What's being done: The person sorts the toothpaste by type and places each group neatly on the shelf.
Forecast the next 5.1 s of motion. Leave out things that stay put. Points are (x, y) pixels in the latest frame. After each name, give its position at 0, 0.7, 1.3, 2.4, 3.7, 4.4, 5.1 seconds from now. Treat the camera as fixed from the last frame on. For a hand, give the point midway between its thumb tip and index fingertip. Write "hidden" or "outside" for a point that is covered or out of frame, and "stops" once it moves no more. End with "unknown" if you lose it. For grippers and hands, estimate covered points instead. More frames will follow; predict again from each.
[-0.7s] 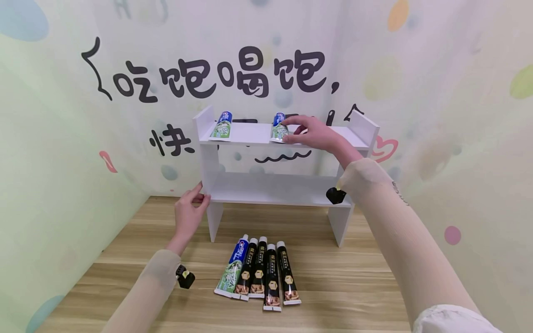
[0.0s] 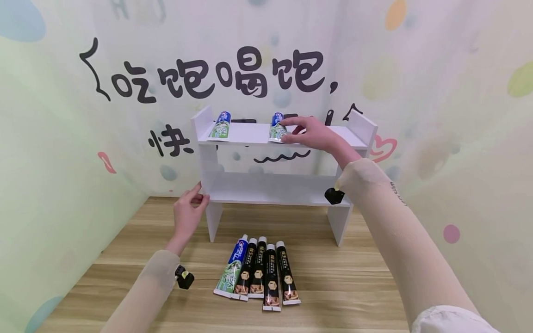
right hand: (280, 132) (286, 121) (290, 125) (258, 199) (235, 258) (234, 255) (226, 251)

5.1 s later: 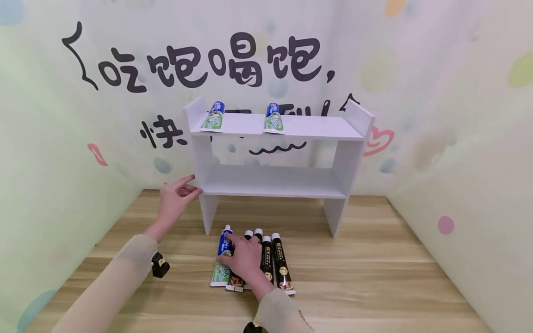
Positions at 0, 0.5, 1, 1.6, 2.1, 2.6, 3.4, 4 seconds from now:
blue and green toothpaste tube: (223, 256) (223, 256) (221, 255) (226, 244) (230, 239) (237, 238) (250, 232) (269, 220)
right hand: (221, 245) (219, 245) (225, 244) (229, 239) (231, 238) (238, 237) (249, 233) (269, 221)

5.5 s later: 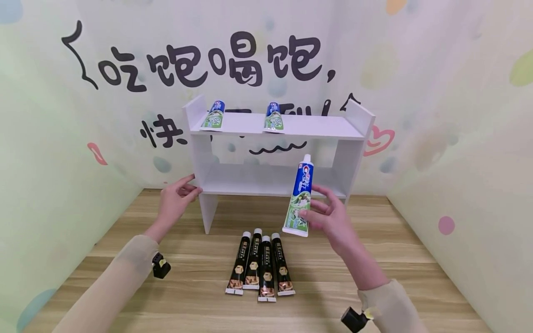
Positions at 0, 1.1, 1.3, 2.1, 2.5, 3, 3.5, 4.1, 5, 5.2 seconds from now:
blue and green toothpaste tube: (301, 196) (336, 119) (334, 110) (324, 105) (324, 113) (324, 115) (326, 117) (324, 119) stops
right hand: (305, 198) (338, 119) (337, 111) (325, 103) (321, 113) (321, 118) (325, 119) (324, 122) stops

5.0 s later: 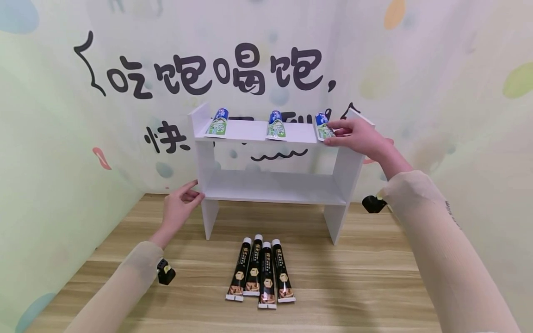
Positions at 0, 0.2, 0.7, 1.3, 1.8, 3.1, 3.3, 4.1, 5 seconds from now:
right hand: (324, 134) (324, 134) (325, 135) (325, 136) (322, 136) (287, 210) (283, 220) (277, 245) (279, 259)

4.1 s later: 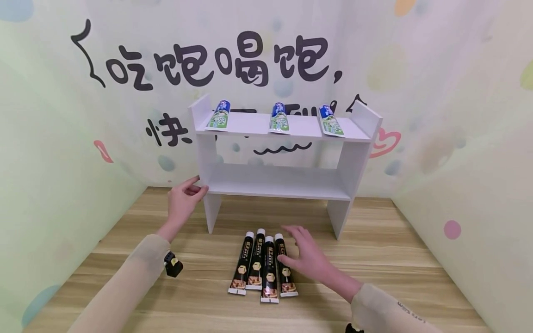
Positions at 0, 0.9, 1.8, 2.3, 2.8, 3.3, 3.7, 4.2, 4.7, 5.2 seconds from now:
black toothpaste tube: (284, 265) (284, 265) (284, 266) (286, 266) (282, 256) (278, 241) (275, 224) (266, 201) (257, 183) (248, 170)
right hand: (279, 242) (281, 255) (280, 260) (284, 261) (281, 253) (278, 239) (274, 222) (266, 200) (257, 182) (248, 169)

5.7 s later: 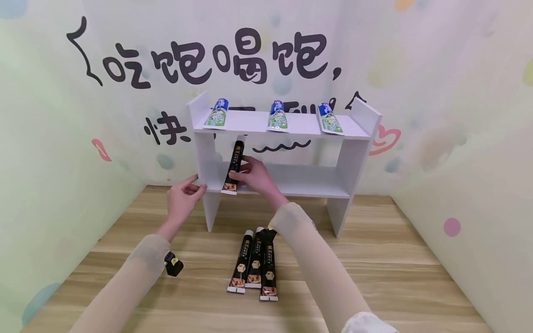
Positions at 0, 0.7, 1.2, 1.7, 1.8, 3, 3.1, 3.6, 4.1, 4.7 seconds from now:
right hand: (234, 165) (231, 163) (226, 168) (225, 171) (225, 172) (225, 176) (226, 176) (226, 175) (235, 180) (252, 223)

